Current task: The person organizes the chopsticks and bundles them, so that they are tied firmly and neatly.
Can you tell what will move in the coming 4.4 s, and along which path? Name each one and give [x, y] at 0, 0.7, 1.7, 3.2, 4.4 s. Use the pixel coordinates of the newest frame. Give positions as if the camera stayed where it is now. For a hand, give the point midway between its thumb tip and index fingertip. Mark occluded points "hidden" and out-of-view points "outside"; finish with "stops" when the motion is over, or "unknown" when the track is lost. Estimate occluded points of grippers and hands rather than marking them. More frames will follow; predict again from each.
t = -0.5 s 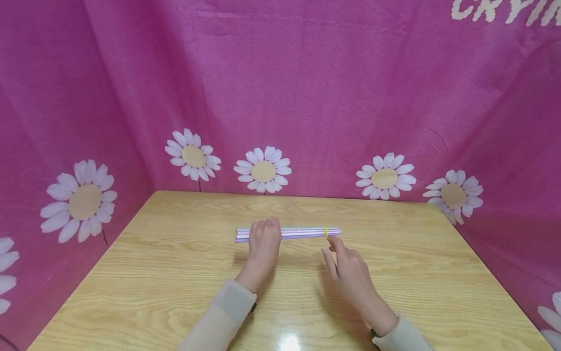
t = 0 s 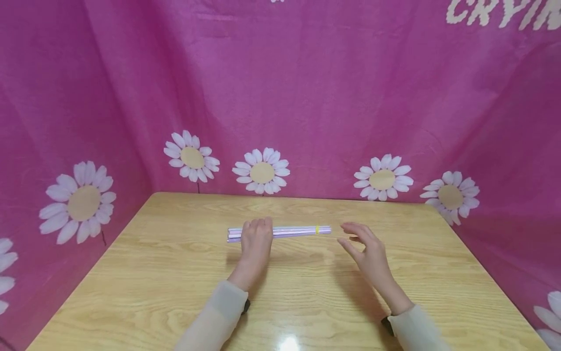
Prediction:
bundle of white and purple chopsticks: [280, 232] [286, 238] [292, 239] stops
yellow rubber band: [317, 230] [322, 241] [323, 241] hidden [310, 242]
left hand: [269, 227] [274, 231] [279, 233] unknown
right hand: [340, 232] [324, 237] [338, 240] [308, 243] [313, 241]

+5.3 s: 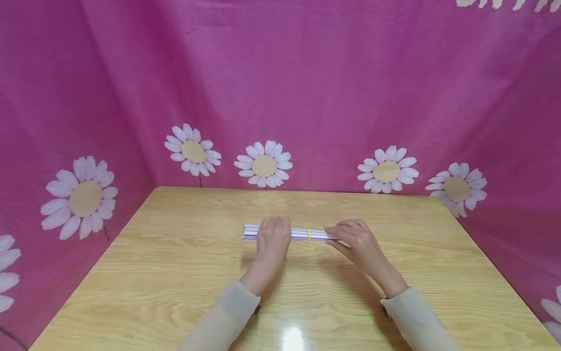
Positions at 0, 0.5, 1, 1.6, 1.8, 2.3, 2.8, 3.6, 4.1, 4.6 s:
bundle of white and purple chopsticks: [297, 234] [307, 239] [304, 238] [307, 240] [305, 238] [303, 236] [303, 235] [309, 239] [308, 250] [306, 260]
yellow rubber band: [309, 235] [310, 236] [311, 238] [309, 238] [309, 238] [306, 236] [305, 235] [312, 239] [310, 250] [308, 260]
left hand: [285, 227] [295, 230] [292, 230] [295, 233] [294, 232] [291, 227] [292, 226] [290, 235] [291, 248] [289, 258]
right hand: [324, 233] [305, 236] [321, 237] [305, 237] [312, 233] [325, 226] [326, 233] [331, 238] [330, 247] [328, 258]

